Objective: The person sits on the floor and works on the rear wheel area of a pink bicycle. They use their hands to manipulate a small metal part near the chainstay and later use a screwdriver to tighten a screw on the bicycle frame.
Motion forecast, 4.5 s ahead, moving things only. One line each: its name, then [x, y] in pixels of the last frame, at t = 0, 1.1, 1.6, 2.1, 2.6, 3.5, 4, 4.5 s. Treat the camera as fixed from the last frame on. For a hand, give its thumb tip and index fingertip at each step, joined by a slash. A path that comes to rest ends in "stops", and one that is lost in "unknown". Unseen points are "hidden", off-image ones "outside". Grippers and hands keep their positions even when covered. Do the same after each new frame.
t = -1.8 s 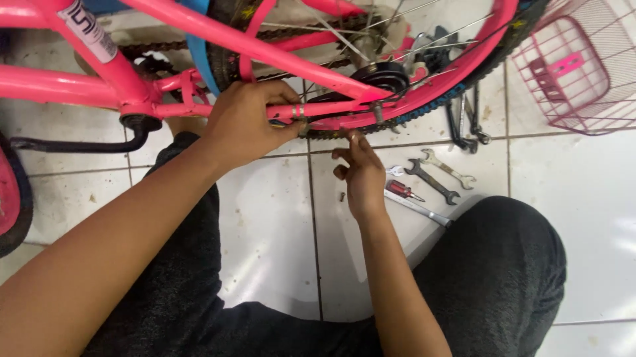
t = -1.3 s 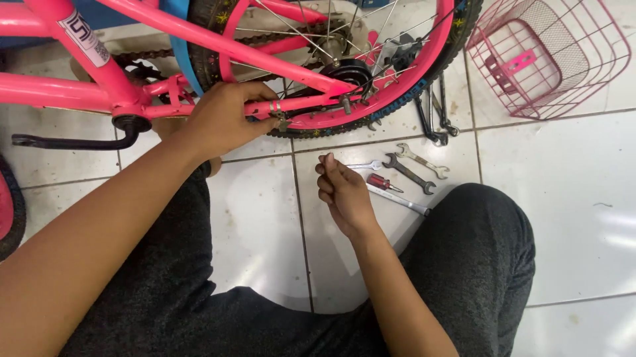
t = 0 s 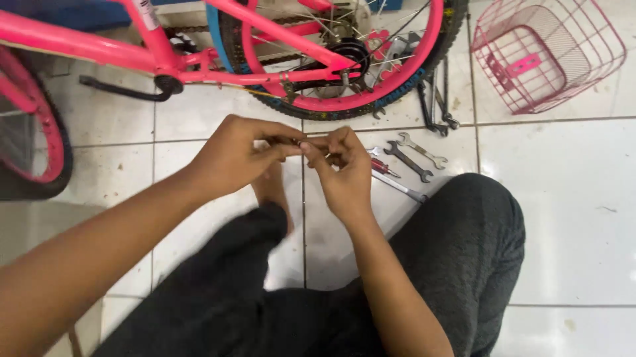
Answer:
small metal screw: [298, 143] [292, 113] [294, 114] [288, 113] [288, 111] [289, 110] hidden hidden
left hand: [293, 153]/[302, 139] [271, 105]/[279, 103] [278, 108]/[285, 104] [275, 105]/[280, 109] [282, 103]/[277, 104] [288, 97]/[283, 103] [284, 98]/[280, 104] [286, 105]/[280, 105]
right hand: [304, 145]/[328, 153] [298, 114]/[301, 110] [297, 114]/[299, 110] [292, 113]/[291, 114] [292, 112]/[290, 115] [292, 111]/[289, 111] [294, 111]/[292, 111] [294, 109]/[288, 116]

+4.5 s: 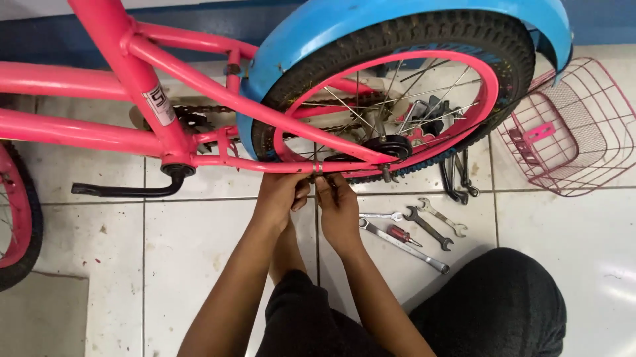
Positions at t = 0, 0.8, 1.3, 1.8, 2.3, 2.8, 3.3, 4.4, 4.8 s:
left hand: [311, 170]/[302, 168] [314, 166]/[314, 174] [312, 163]/[315, 181] [314, 164]/[319, 179] [316, 162]/[318, 179] [316, 159]/[315, 176] [313, 166]/[316, 178] [312, 189]/[314, 172] [312, 189]/[313, 172]

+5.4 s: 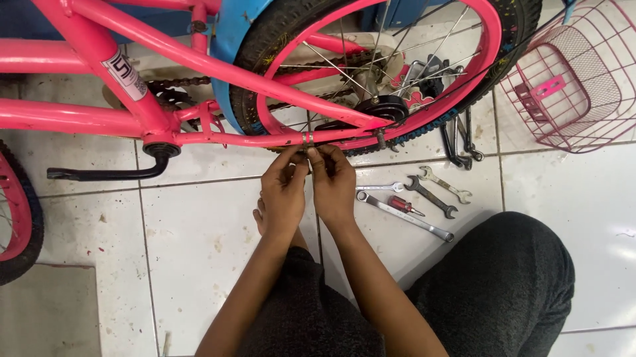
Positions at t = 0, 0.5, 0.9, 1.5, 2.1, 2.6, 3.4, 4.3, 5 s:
stubby red-handled screwdriver: [404, 205] [404, 205] [404, 205] [404, 205] [404, 205] [404, 205] [387, 186] [319, 179] [309, 178]
left hand: [303, 164]/[303, 144] [296, 162]/[299, 144] [305, 164]/[306, 142] [305, 151]/[307, 137] [305, 147]/[307, 140] [288, 147]/[289, 141] [291, 146]/[292, 140] [292, 153]/[295, 143] [292, 152]/[296, 151]
right hand: [311, 150]/[309, 152] [313, 150]/[310, 153] [313, 151]/[311, 153] [314, 150]/[311, 153] [329, 157]/[323, 148] [422, 199]/[424, 186] [376, 190]/[392, 180] [318, 184]/[321, 164] [302, 182]/[313, 163]

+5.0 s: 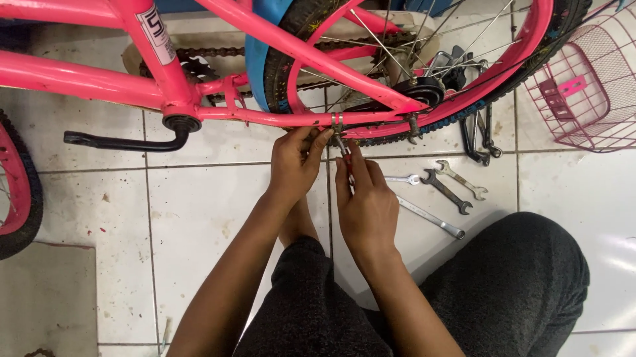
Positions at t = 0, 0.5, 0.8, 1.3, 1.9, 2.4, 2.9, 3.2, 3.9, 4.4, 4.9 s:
stubby red-handled screwdriver: [346, 157] [341, 165] [342, 162] [350, 160] [355, 163] [355, 160] [359, 157] [352, 159] [354, 162] [359, 156] [348, 157]
left hand: [325, 131]/[328, 131] [324, 132]/[329, 130] [325, 133]/[328, 134] [331, 133]/[332, 143] stops
right hand: [339, 160]/[350, 141] [355, 146]/[343, 160] [335, 153]/[327, 168] [338, 161]/[348, 155] [349, 151]/[346, 154] [363, 140]/[342, 158] [341, 151]/[351, 156] [366, 140]/[337, 162] [357, 136]/[340, 157] [340, 149]/[358, 148] [328, 157]/[338, 160]

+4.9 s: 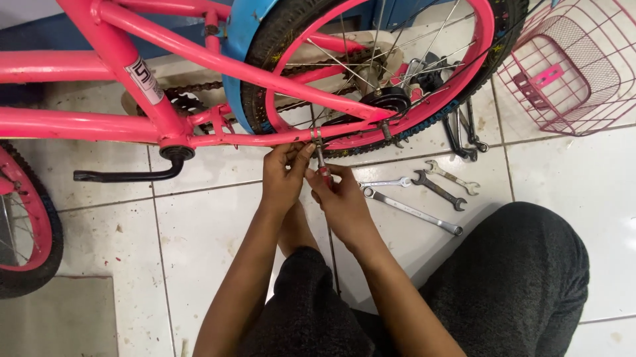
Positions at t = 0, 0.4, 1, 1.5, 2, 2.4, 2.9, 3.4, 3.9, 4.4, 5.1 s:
left hand: [313, 147]/[313, 156] [313, 146]/[315, 157] [312, 148]/[313, 157] [315, 147]/[315, 158] [315, 148]/[316, 155] [313, 150]/[315, 154] [313, 150]/[314, 147] [319, 155]/[311, 141] [315, 150]/[314, 145] [322, 156]/[311, 141] [321, 152]/[311, 143]
right hand: [305, 171]/[320, 173] [338, 149]/[313, 163] [325, 148]/[323, 166] [328, 156]/[321, 166] [323, 159]/[329, 162] [310, 168]/[320, 165] [332, 149]/[312, 178] [338, 145]/[320, 171] [329, 172]/[327, 160] [319, 176]/[329, 170] [332, 160]/[311, 188]

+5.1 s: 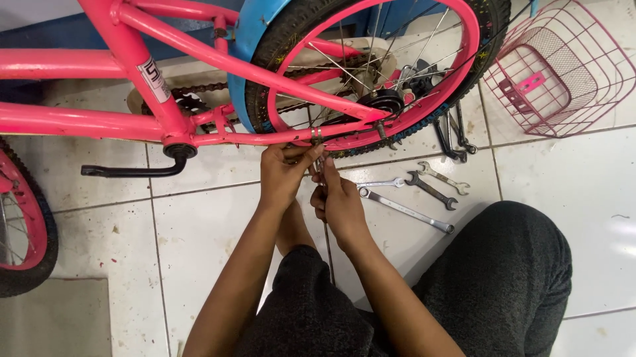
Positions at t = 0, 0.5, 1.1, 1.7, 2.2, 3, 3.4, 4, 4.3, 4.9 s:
left hand: [321, 150]/[311, 142] [318, 143]/[308, 138] [317, 150]/[305, 138] [317, 146]/[309, 138] [317, 145]/[306, 137] [319, 149]/[307, 137] [319, 155]/[305, 138] [318, 148]/[304, 136] [319, 146]/[304, 133] [302, 142]/[299, 131]
right hand: [332, 158]/[312, 184] [318, 167]/[328, 178] [319, 171]/[335, 166] [336, 156]/[324, 168] [321, 167]/[320, 182] [322, 160]/[332, 171] [345, 151]/[320, 171] [338, 153]/[316, 173] [317, 164]/[328, 167] [330, 154]/[320, 165]

